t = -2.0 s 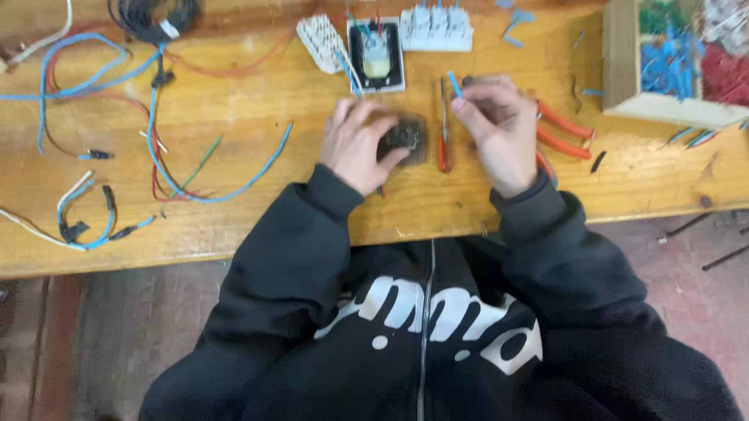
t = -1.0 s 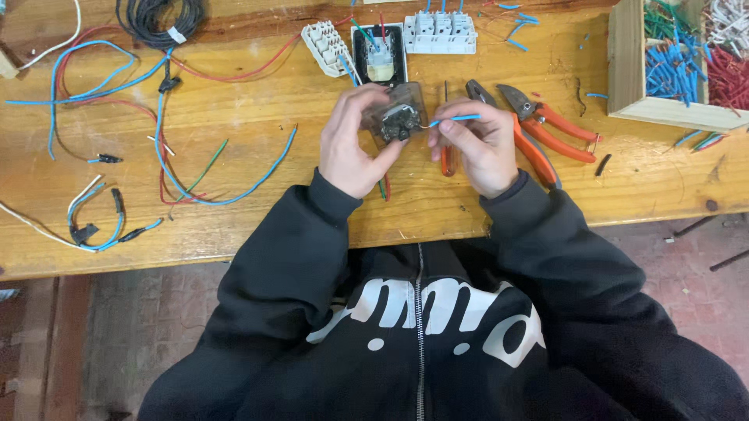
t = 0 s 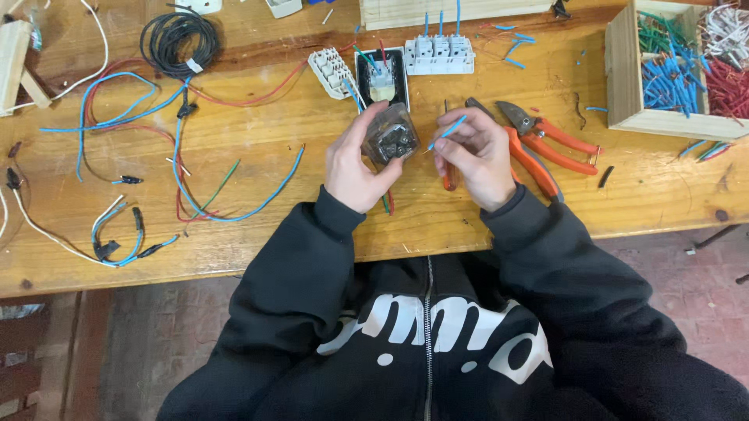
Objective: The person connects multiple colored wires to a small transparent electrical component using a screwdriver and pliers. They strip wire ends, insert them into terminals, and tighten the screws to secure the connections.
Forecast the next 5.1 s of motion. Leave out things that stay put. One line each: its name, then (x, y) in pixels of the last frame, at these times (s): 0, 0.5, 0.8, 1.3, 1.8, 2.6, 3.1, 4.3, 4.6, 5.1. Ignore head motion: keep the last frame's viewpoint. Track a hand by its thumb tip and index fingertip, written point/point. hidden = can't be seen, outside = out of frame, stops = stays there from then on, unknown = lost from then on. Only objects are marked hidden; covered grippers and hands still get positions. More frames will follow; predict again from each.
transparent electrical socket: (390, 136) (393, 138) (397, 142) (392, 141) (398, 163) (397, 174) stops
short blue wire: (448, 131) (455, 125) (455, 123) (441, 145) (450, 147) (443, 164) (431, 171) (428, 151) stops
left hand: (398, 159)/(386, 104) (403, 159)/(387, 101) (407, 167)/(394, 106) (408, 163)/(393, 108) (415, 175)/(412, 129) (405, 189)/(415, 152) (414, 187)/(421, 154) (411, 190)/(414, 168) (413, 186)/(415, 161) (412, 182)/(413, 160)
right hand: (437, 142)/(441, 122) (444, 134)/(449, 116) (443, 132)/(443, 122) (427, 153)/(427, 147) (432, 153)/(434, 147) (427, 164)/(423, 163) (415, 168)/(417, 169) (414, 157)/(421, 165) (417, 152)/(427, 165) (421, 155)/(425, 165)

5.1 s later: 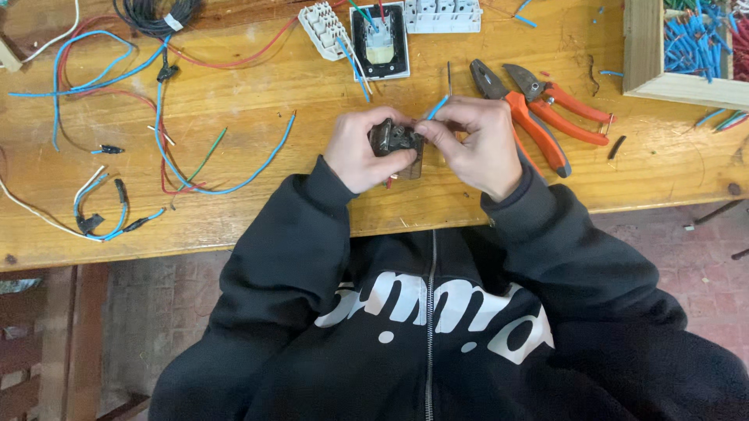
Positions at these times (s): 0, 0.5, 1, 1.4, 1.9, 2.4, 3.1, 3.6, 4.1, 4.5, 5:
transparent electrical socket: (397, 146) (402, 144) (398, 151) (395, 150) (400, 140) (391, 143) (409, 165) (406, 158) (406, 149) (409, 123) (397, 114)
short blue wire: (433, 112) (440, 114) (431, 118) (425, 125) (402, 100) (376, 100) (430, 119) (442, 121) (422, 122) (385, 107) (383, 92)
orange-handled screwdriver: (449, 89) (449, 89) (449, 89) (449, 89) (449, 89) (449, 89) (449, 89) (449, 89) (449, 89) (452, 116) (486, 110)
left hand: (412, 152)/(413, 128) (420, 155)/(418, 130) (412, 163)/(414, 140) (413, 160)/(414, 138) (406, 148)/(412, 115) (375, 148)/(396, 116) (414, 165)/(425, 151) (414, 158)/(419, 145) (417, 156)/(410, 131) (408, 135)/(406, 107) (389, 117)/(400, 83)
right hand: (423, 122)/(427, 133) (427, 131)/(429, 134) (424, 139)/(428, 131) (420, 135)/(421, 136) (452, 100)/(447, 97) (446, 134)/(459, 106) (423, 134)/(423, 126) (427, 132)/(425, 128) (449, 99)/(449, 85) (433, 133)/(462, 110) (485, 129)/(478, 95)

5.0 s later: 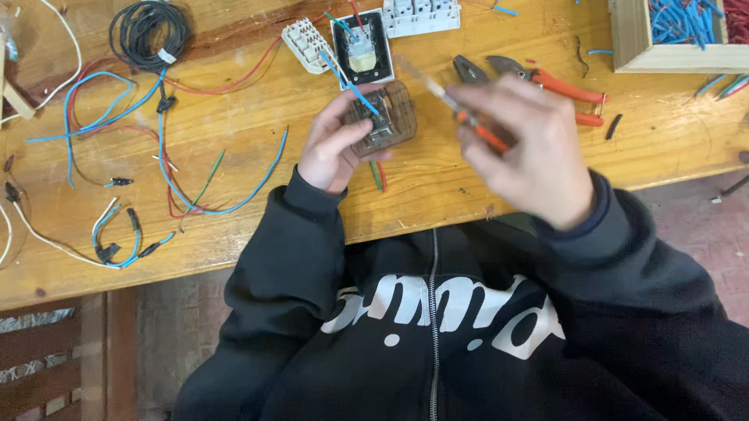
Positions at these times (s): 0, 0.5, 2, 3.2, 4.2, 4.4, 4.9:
transparent electrical socket: (380, 119) (375, 120) (370, 110) (365, 112) stops
orange-handled screwdriver: (455, 108) (421, 144) (419, 141) (416, 148) stops
left hand: (372, 124)/(380, 89) (365, 110)/(378, 93) (369, 113)/(367, 80) (363, 111)/(361, 82) stops
right hand: (462, 125)/(451, 92) (438, 152)/(422, 136) (438, 150)/(423, 131) (416, 166)/(417, 130) (421, 156)/(418, 149) (425, 150)/(409, 144) (422, 150)/(410, 143)

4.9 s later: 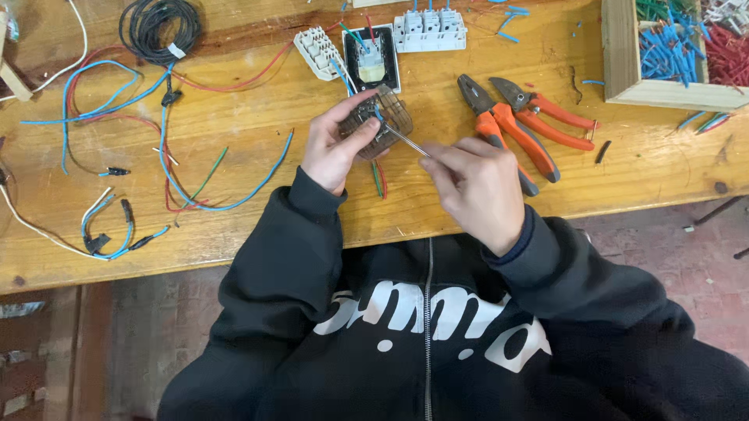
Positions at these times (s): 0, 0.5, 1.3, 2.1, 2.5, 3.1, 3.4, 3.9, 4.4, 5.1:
transparent electrical socket: (377, 122) (376, 125) (376, 126) (380, 128) (375, 127) (357, 113) (352, 102) (342, 100) (342, 99) (367, 122)
short blue wire: (378, 116) (377, 115) (382, 122) (385, 121) (382, 122) (367, 96) (367, 101) (361, 79) (347, 79) (384, 110)
orange-handled screwdriver: (428, 157) (424, 154) (418, 160) (418, 163) (406, 168) (413, 167) (428, 139) (423, 110) stops
left hand: (380, 121)/(376, 94) (381, 123)/(377, 95) (384, 127)/(380, 94) (387, 129)/(383, 96) (379, 127)/(380, 98) (362, 107)/(353, 78) (365, 109)/(343, 72) (363, 107)/(319, 71) (360, 106)/(317, 62) (390, 131)/(362, 117)
right hand: (430, 159)/(420, 152) (425, 167)/(419, 156) (421, 166)/(403, 153) (410, 175)/(403, 146) (406, 175)/(403, 154) (422, 172)/(411, 149) (444, 149)/(432, 139) (383, 186)/(367, 182) (387, 169)/(385, 176) (395, 168)/(388, 171)

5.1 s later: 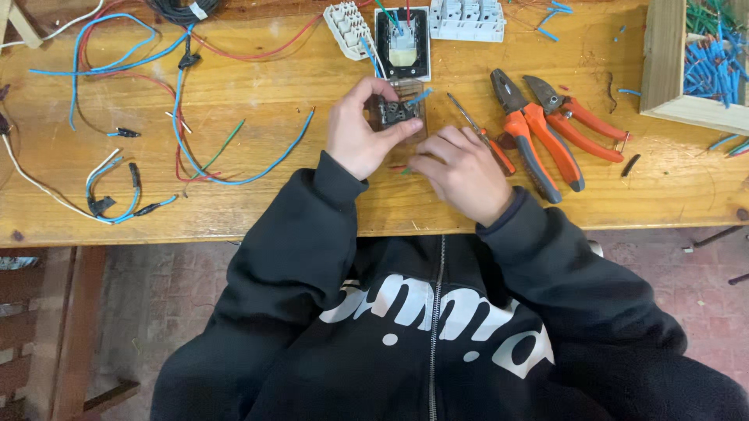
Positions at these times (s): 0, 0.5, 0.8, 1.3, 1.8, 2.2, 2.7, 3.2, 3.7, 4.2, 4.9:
transparent electrical socket: (398, 110) (419, 114) (420, 111) (413, 105) (413, 109) (412, 109) (411, 108) (410, 109) (407, 101) (410, 104) (439, 111)
short blue wire: (418, 98) (428, 95) (432, 104) (421, 105) (419, 106) (418, 102) (418, 101) (421, 102) (418, 99) (420, 102) (441, 77)
short green wire: (408, 170) (485, 113) (480, 119) (471, 132) (471, 123) (473, 120) (481, 117) (475, 127) (467, 142) (461, 153) (468, 153)
left hand: (421, 122)/(394, 104) (436, 129)/(429, 93) (444, 135)/(435, 89) (437, 125)/(424, 87) (438, 138)/(425, 92) (438, 137)/(423, 90) (437, 130)/(423, 89) (437, 135)/(422, 89) (416, 116)/(410, 74) (424, 123)/(399, 56) (420, 118)/(415, 90)
right hand: (420, 160)/(413, 163) (471, 122)/(472, 117) (469, 127)/(465, 124) (445, 135)/(451, 126) (446, 134)/(454, 131) (450, 133)/(450, 131) (458, 124)/(457, 120) (444, 136)/(451, 128) (476, 131)/(453, 128) (465, 138)/(450, 139) (473, 108)/(462, 116)

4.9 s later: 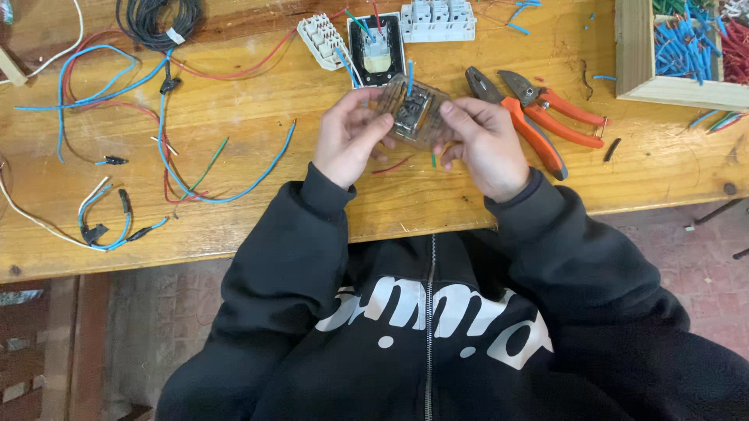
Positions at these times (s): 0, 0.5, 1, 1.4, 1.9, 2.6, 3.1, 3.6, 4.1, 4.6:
transparent electrical socket: (412, 112) (415, 114) (407, 123) (406, 122) (404, 130) (387, 110) (372, 121) (375, 124) (381, 140) (380, 147)
short blue wire: (410, 80) (408, 91) (393, 109) (399, 111) (395, 121) (393, 83) (359, 107) (369, 106) (377, 123) (383, 136)
orange-handled screwdriver: (432, 101) (432, 101) (432, 101) (432, 101) (432, 101) (465, 125) (451, 113) (449, 129) (444, 147) (440, 154)
left hand: (393, 121)/(386, 95) (392, 126)/(388, 98) (408, 142)/(387, 99) (406, 134)/(384, 110) (411, 140)/(396, 89) (388, 119)/(375, 74) (353, 91)/(375, 91) (356, 113)/(365, 83) (377, 120)/(393, 100) (381, 130)/(396, 103)
right hand: (444, 107)/(435, 115) (443, 104)/(435, 120) (441, 106)/(431, 103) (427, 128)/(427, 106) (427, 131)/(426, 108) (461, 142)/(476, 120) (475, 125)/(457, 109) (469, 136)/(452, 121) (464, 149)/(445, 143) (452, 150)/(447, 165)

